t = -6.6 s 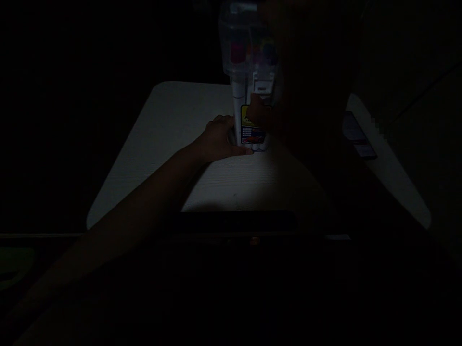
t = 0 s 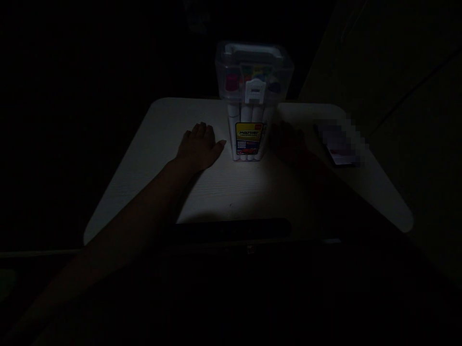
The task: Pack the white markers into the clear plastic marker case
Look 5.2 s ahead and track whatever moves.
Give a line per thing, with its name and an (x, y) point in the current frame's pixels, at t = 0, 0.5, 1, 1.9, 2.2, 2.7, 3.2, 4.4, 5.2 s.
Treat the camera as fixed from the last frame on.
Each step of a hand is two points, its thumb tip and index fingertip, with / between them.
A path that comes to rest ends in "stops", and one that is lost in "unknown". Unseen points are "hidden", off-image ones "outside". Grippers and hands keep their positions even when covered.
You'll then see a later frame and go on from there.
right hand: (271, 136)/(272, 125) (271, 136)/(272, 126) (272, 136)/(272, 125) (271, 136)/(271, 126) (270, 135)/(271, 127) (274, 132)/(273, 126) (255, 86)/(255, 44) (264, 88)/(248, 62) (262, 84)/(251, 62)

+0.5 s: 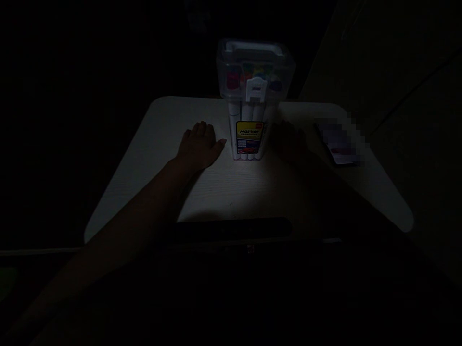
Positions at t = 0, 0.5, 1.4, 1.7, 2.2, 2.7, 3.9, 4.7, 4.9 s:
right hand: (272, 135)/(273, 125) (272, 135)/(272, 124) (271, 135)/(272, 126) (270, 134)/(271, 127) (274, 131)/(273, 125) (256, 85)/(256, 42) (265, 87)/(248, 60) (263, 83)/(252, 61) (263, 82)/(254, 59)

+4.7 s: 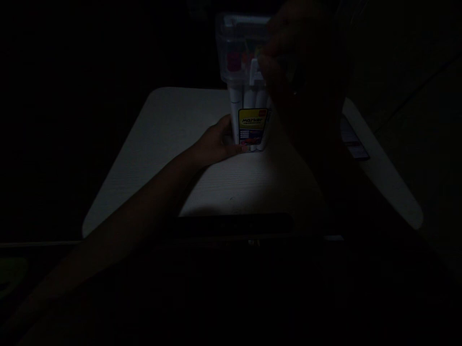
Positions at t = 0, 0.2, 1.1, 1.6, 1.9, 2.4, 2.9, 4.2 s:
right hand: (268, 66)/(255, 42) (268, 65)/(257, 40) (256, 95)/(249, 80) (262, 101)/(253, 92) (260, 96)/(246, 84) (264, 111)/(244, 45) (248, 101)/(234, 52) (247, 28)/outside

